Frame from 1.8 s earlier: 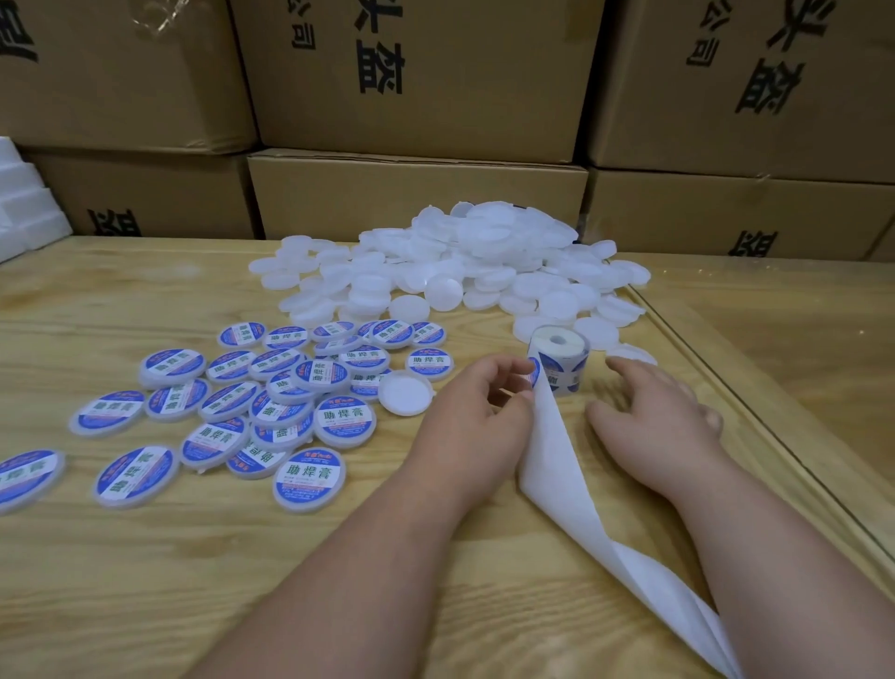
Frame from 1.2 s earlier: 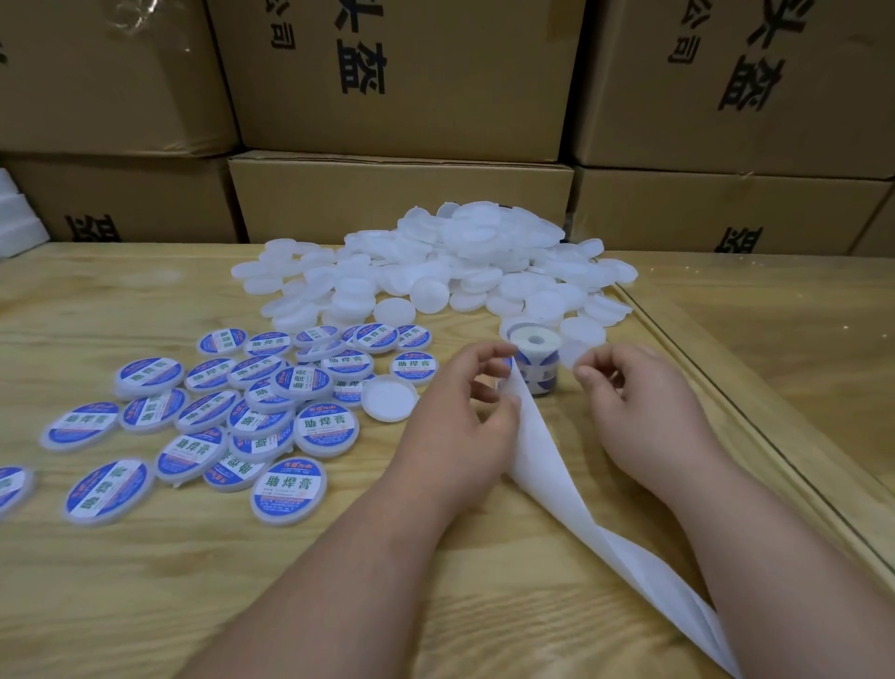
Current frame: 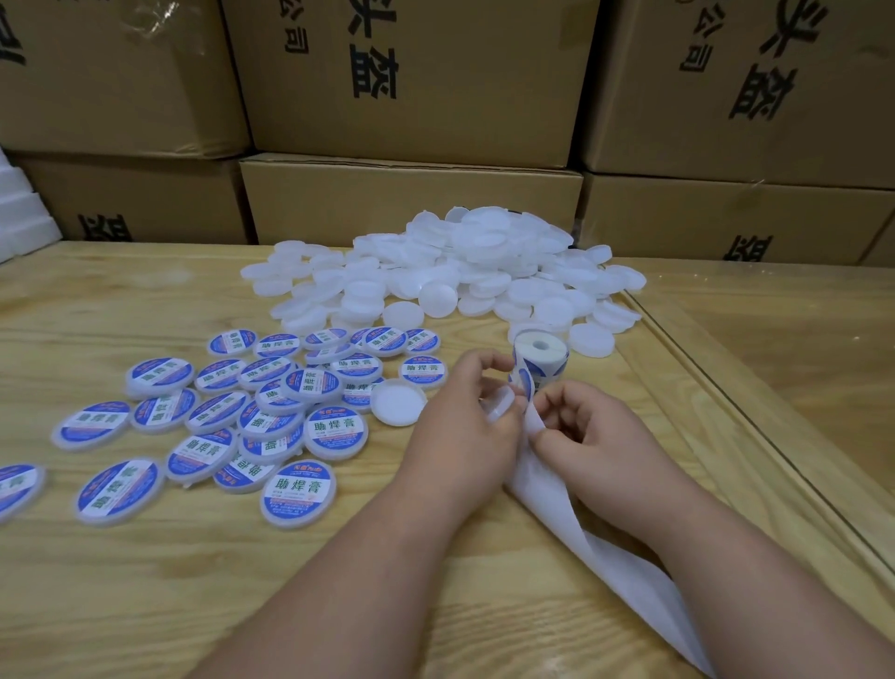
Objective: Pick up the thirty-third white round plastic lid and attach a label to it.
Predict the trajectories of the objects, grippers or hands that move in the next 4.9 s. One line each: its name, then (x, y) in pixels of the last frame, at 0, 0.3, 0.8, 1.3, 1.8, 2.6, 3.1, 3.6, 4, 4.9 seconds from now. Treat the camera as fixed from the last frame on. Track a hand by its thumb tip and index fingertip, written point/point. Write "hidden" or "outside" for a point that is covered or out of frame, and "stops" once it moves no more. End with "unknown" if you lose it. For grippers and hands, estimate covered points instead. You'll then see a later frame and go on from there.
white round plastic lid: (499, 403) (497, 403) (496, 401) (494, 401) (494, 399) (443, 373) (453, 376) (467, 383) (482, 400) (488, 392)
round blue and white label: hidden hidden hidden hidden (513, 390) (481, 373) (504, 369) (526, 379) (524, 372) (497, 394)
left hand: (519, 394)/(520, 363) (530, 398)/(520, 370) (541, 390)/(524, 373) (515, 390)/(522, 376) (527, 394)/(522, 377) (460, 373)/(483, 352) (476, 378)/(497, 355) (493, 380)/(516, 366) (476, 375)/(494, 342) (479, 382)/(523, 360)
right hand: (533, 427)/(528, 428) (529, 419)/(517, 404) (539, 423)/(519, 409) (552, 431)/(522, 409) (552, 423)/(518, 394) (568, 413)/(553, 370) (536, 397)/(540, 367) (542, 389)/(549, 372) (547, 386)/(549, 384) (535, 406)/(524, 415)

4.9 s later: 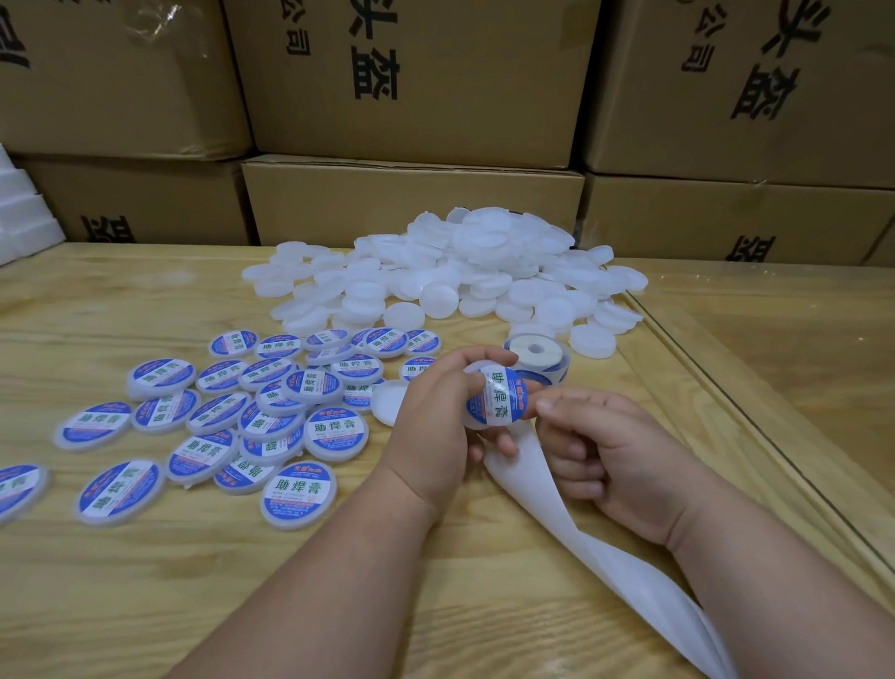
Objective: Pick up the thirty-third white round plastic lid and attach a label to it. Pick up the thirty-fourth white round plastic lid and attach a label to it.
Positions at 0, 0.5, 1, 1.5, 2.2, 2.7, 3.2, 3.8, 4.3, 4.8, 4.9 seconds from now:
white round plastic lid: (488, 393) (488, 395) (481, 389) (429, 358) (406, 362) (390, 365) stops
round blue and white label: (498, 395) (495, 396) (484, 389) (430, 358) (406, 361) (390, 363) stops
left hand: (479, 383)/(523, 361) (484, 379)/(524, 361) (477, 412)/(510, 365) (392, 328)/(447, 337) (407, 336)/(441, 328) (571, 451)/(568, 427) outside/(674, 632) unknown
right hand: (535, 407)/(524, 417) (533, 410)/(516, 423) (532, 411)/(496, 417) (556, 393)/(534, 385) (586, 391)/(569, 383) (549, 416)/(535, 348) (575, 411)/(550, 351) unknown

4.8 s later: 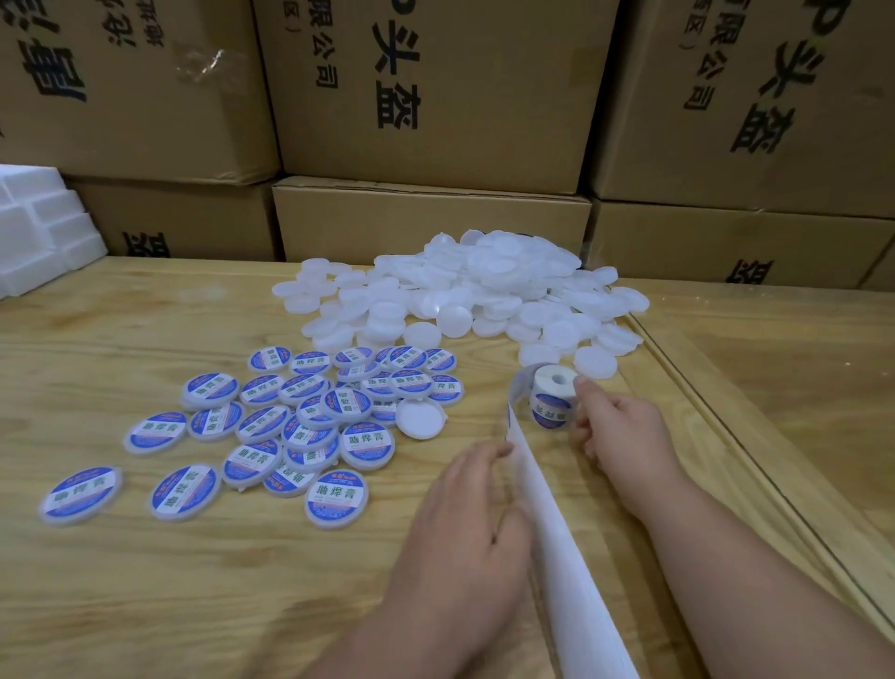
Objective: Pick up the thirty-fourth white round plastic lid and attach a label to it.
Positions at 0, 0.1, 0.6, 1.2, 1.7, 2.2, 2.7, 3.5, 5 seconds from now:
label roll with backing strip: hidden hidden (581, 396) (591, 396) (596, 384) (595, 385) (594, 384) (588, 381) (588, 379)
white round plastic lid: (538, 356) (538, 356) (538, 356) (541, 362) (532, 376) (521, 393) (508, 415) (517, 397) (519, 399)
round blue and white label: hidden hidden (582, 410) (582, 410) (579, 407) (577, 405) (566, 398) hidden hidden

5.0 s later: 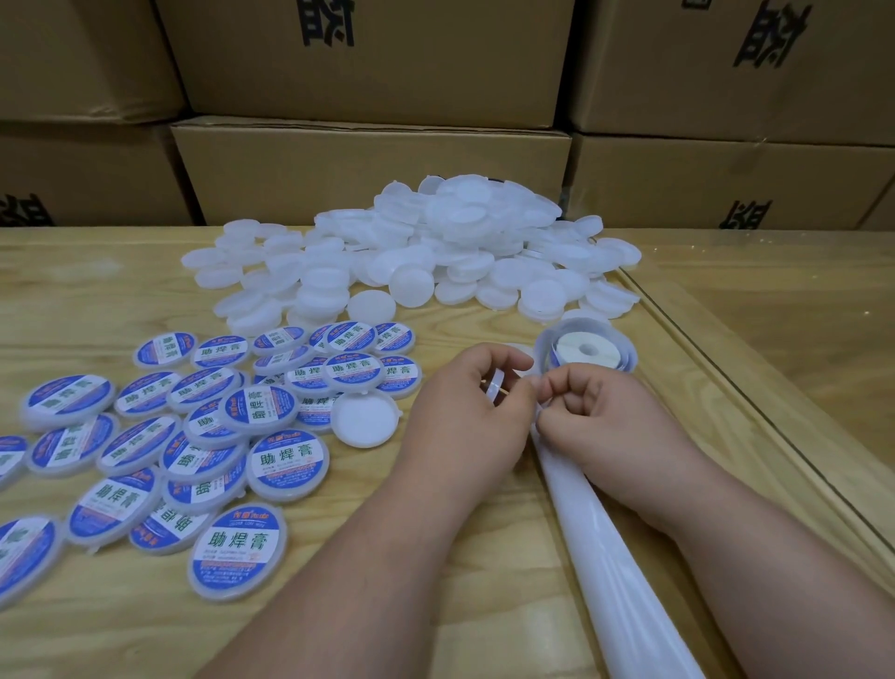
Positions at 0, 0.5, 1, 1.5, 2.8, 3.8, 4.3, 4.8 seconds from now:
white round plastic lid: (495, 385) (493, 383) (484, 378) (422, 358) (475, 371) (479, 372) (475, 369) (450, 355)
round blue and white label: hidden hidden (514, 362) (485, 352) (500, 356) (486, 372) (482, 372) (450, 354)
left hand: (530, 378)/(535, 365) (520, 380)/(525, 360) (498, 375)/(516, 357) (448, 355)/(470, 331) (451, 334)/(492, 323) (477, 350)/(486, 326) (469, 366)/(483, 331) (484, 354)/(451, 306)
right hand: (546, 421)/(525, 412) (549, 408)/(519, 393) (569, 412)/(531, 376) (560, 406)/(548, 403) (584, 357)/(516, 379) (581, 362)/(502, 394) (574, 360)/(496, 393) (598, 359)/(502, 352)

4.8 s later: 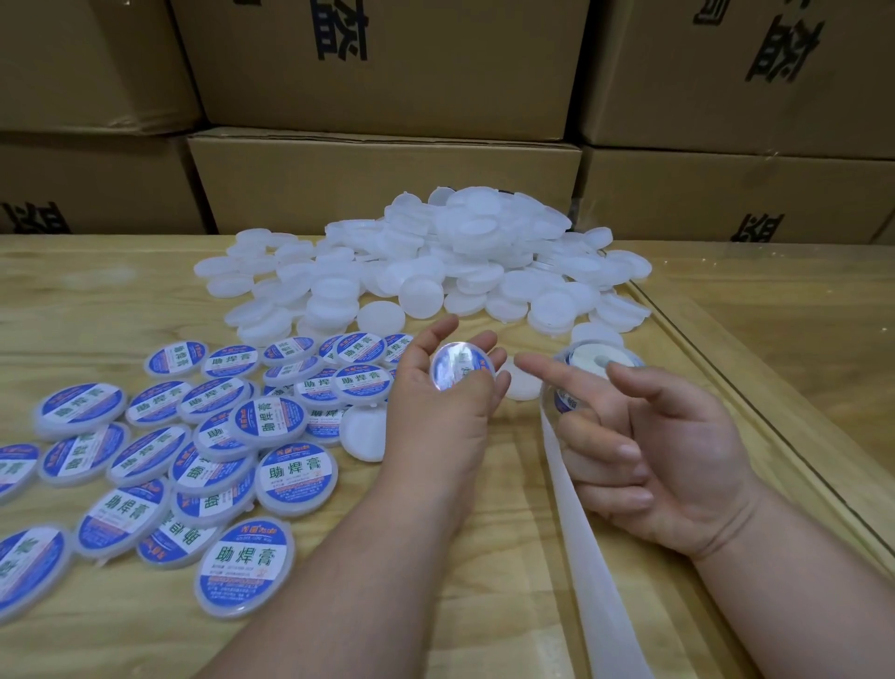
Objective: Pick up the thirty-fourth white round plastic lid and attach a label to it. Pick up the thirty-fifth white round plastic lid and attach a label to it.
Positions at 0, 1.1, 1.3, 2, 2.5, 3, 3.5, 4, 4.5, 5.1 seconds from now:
label roll with backing strip: (597, 368) (597, 368) (597, 368) (586, 365) (601, 363) (608, 357) stops
white round plastic lid: (460, 370) (460, 349) (421, 334) (356, 350) stops
round blue and white label: (460, 368) (461, 348) (421, 333) (356, 349) stops
round blue and white label: hidden hidden hidden hidden hidden (582, 389) (571, 417) (573, 415) stops
left hand: (495, 369)/(462, 320) (422, 315)/(480, 343) (463, 334)/(466, 340) (465, 351)/(456, 327) (551, 432)/(579, 408) (567, 460)/(602, 466) (547, 434)/(552, 385) (513, 366)/(524, 404) (547, 435)/(570, 403) (534, 421)/(544, 366)
right hand: (613, 378)/(513, 368) (667, 339)/(572, 320) (669, 335)/(574, 318) (574, 379)/(550, 396) (628, 381)/(597, 394) (596, 351)/(586, 410) (585, 391)/(580, 417) (590, 388)/(596, 420) (591, 390)/(595, 418) (600, 389)/(607, 418)

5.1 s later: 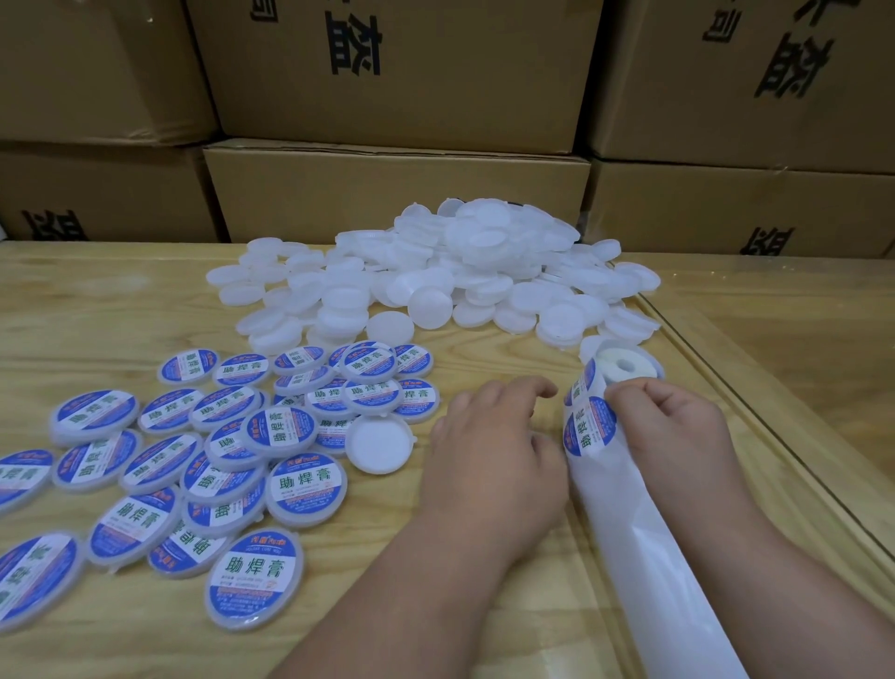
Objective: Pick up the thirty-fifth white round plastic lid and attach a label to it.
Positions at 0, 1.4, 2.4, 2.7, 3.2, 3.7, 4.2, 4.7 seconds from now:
white round plastic lid: hidden (454, 400) (533, 410) (534, 411) (535, 411) (526, 410) (457, 383) (481, 388)
round blue and white label: (589, 426) (584, 430) (577, 434) (579, 414) (575, 418) (564, 419) (510, 399) (538, 412)
left hand: (544, 435)/(554, 380) (426, 349)/(457, 342) (566, 418)/(581, 382) (586, 417)/(588, 382) (585, 422)/(585, 375) (552, 420)/(568, 379) (493, 382)/(506, 349) (525, 383)/(529, 356)
right hand: (610, 403)/(618, 433) (603, 401)/(635, 438) (574, 425)/(575, 408) (578, 427)/(576, 395) (584, 442)/(565, 397) (598, 444)/(566, 394) (602, 460)/(590, 477) (569, 405)/(575, 402)

